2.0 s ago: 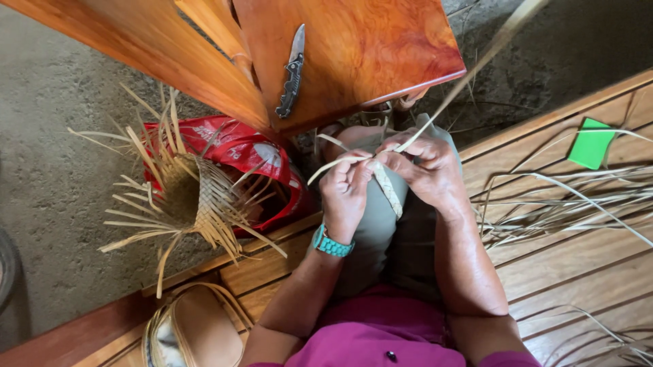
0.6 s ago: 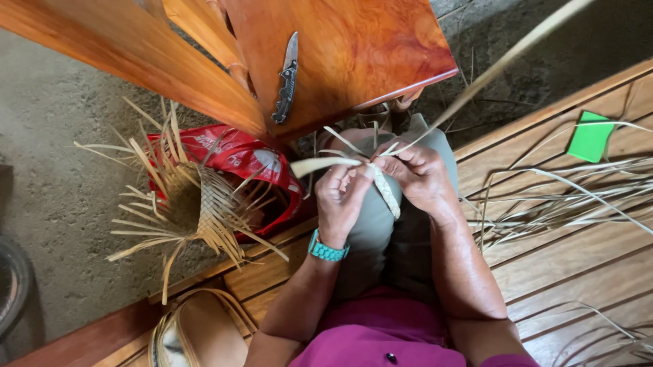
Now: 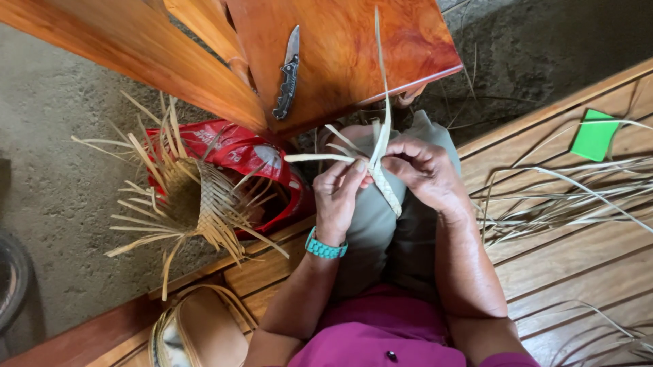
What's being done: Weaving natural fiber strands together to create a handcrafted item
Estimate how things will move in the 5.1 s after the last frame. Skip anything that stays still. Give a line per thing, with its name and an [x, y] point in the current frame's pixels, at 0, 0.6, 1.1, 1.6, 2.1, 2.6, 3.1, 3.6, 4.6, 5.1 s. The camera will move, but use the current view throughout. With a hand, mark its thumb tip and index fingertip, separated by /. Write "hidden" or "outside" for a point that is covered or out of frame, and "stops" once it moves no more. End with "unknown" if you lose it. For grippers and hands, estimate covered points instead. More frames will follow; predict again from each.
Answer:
narrow woven palm-fiber braid with loose strands: [377, 175] [381, 176] [382, 178] [384, 177] [384, 174] [383, 178] [384, 178] [385, 179] stops
left hand: [365, 163]/[369, 161] [364, 165]/[369, 162] [373, 169]/[374, 165] [375, 172]/[372, 163] [373, 171]/[375, 163] [372, 158]/[377, 166] [341, 152]/[346, 154] [371, 180]/[368, 162] [374, 179]/[372, 176] [387, 195]/[396, 189]
right hand: [382, 163]/[380, 160] [381, 177]/[380, 167] [384, 176]/[383, 164] [382, 171]/[379, 159] [383, 165]/[382, 160] [382, 170]/[384, 166] [384, 170]/[385, 168] [387, 170]/[388, 166] [388, 168]/[389, 162] [394, 168]/[397, 162]

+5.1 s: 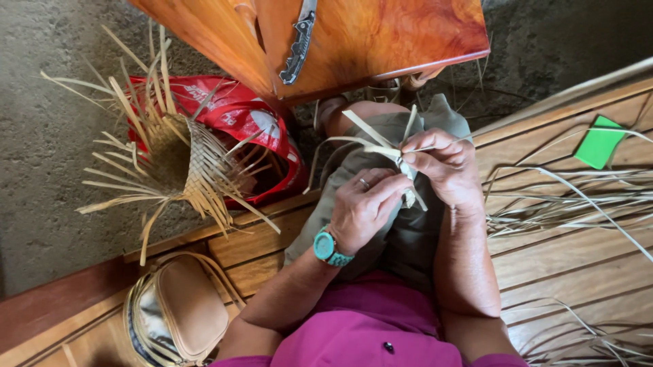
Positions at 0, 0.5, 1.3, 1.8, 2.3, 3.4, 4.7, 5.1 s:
left hand: [403, 184]/[414, 179] [388, 156]/[388, 155] [376, 158]/[367, 148] [385, 158]/[387, 149] [413, 131]/[410, 119] [408, 169]/[398, 157] [401, 162]/[393, 143] [399, 161]/[396, 140]
right hand: [407, 156]/[410, 150] [399, 158]/[404, 151] [394, 156]/[398, 151] [391, 156]/[394, 152] [393, 157]/[395, 151] [414, 154]/[416, 158] [416, 155]/[412, 153] [403, 163]/[409, 158]

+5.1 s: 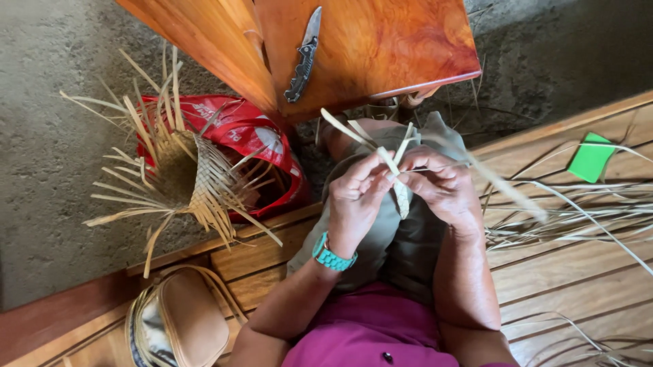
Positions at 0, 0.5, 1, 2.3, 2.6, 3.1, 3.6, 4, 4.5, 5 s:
narrow woven palm-fiber braid with loose strands: [399, 183] [398, 177] [398, 180] [393, 181] [392, 184] [375, 179] [369, 185] [388, 182] [392, 190] [392, 189]
left hand: [394, 175]/[391, 156] [387, 170]/[387, 163] [389, 167]/[380, 153] [385, 177]/[379, 173] [381, 177]/[378, 170] [371, 171]/[366, 166] [368, 180]/[363, 178] [380, 183]/[371, 185] [384, 185]/[373, 191] [385, 180]/[371, 183]
right hand: [399, 178]/[403, 173] [399, 171]/[400, 161] [396, 172]/[398, 166] [397, 166]/[398, 167] [398, 182]/[404, 163] [362, 215]/[365, 212] [395, 201]/[385, 192] [394, 193]/[386, 173] [397, 184]/[393, 182] [397, 179]/[384, 177]

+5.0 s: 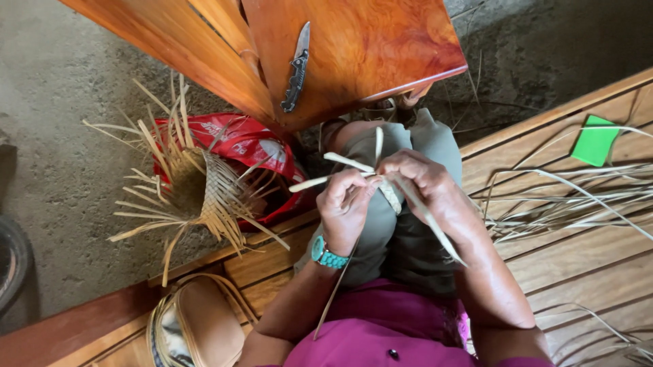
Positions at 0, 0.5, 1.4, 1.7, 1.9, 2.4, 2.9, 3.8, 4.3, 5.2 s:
left hand: [379, 179]/[365, 182] [384, 177]/[360, 152] [374, 178]/[341, 150] [379, 177]/[357, 163] [384, 177]/[365, 169] [382, 185]/[376, 171] [370, 173]/[374, 169] [374, 173]/[374, 168] [378, 179]/[380, 175] [378, 182]/[383, 188]
right hand: [389, 177]/[376, 176] [390, 175]/[387, 173] [381, 189]/[382, 187] [410, 200]/[408, 191] [392, 173]/[388, 175] [384, 175]/[388, 178] [381, 189]/[377, 178] [385, 192]/[381, 178] [392, 171]/[394, 181] [382, 178]/[385, 189]

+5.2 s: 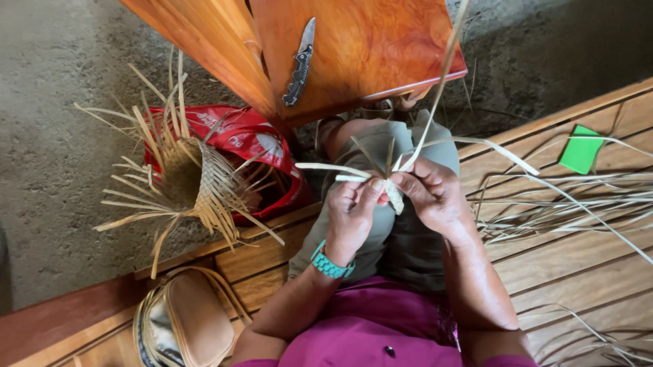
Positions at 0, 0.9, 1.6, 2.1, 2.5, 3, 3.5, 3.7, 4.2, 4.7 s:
narrow woven palm-fiber braid with loose strands: [392, 188] [385, 180] [378, 179] [372, 178] [381, 187] [375, 186] [362, 175] [361, 177] [364, 175] [364, 165]
left hand: [382, 181]/[386, 187] [382, 172]/[384, 172] [373, 168]/[376, 174] [367, 169]/[373, 171] [372, 173]/[378, 173] [372, 172]/[375, 172] [357, 170]/[356, 167] [353, 174]/[351, 166] [361, 177]/[359, 165] [363, 163]/[360, 146]
right hand: [388, 176]/[389, 187] [387, 191]/[389, 181] [384, 185]/[387, 169] [378, 185]/[373, 176] [389, 177]/[381, 176] [381, 175]/[379, 177] [362, 180]/[365, 180] [362, 183]/[365, 182] [376, 187]/[372, 184] [377, 169]/[371, 166]

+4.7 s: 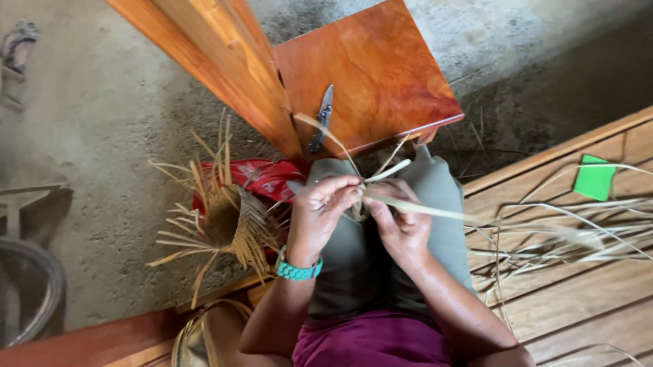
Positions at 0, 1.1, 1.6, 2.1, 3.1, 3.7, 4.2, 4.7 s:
narrow woven palm-fiber braid with loose strands: [360, 196] [349, 189] [354, 197] [352, 199] [346, 204] [345, 198] [345, 192] [351, 197]
left hand: [360, 195]/[359, 181] [347, 194]/[351, 187] [350, 197]/[349, 186] [350, 204]/[347, 188] [343, 203]/[340, 193] [350, 202]/[347, 189] [346, 200]/[344, 189] [340, 193]/[348, 194]
right hand: [369, 198]/[365, 195] [345, 195]/[341, 185] [354, 195]/[353, 185] [354, 197]/[354, 192] [356, 205]/[355, 202] [352, 197]/[343, 194] [351, 192]/[341, 189] [355, 189]/[349, 186]

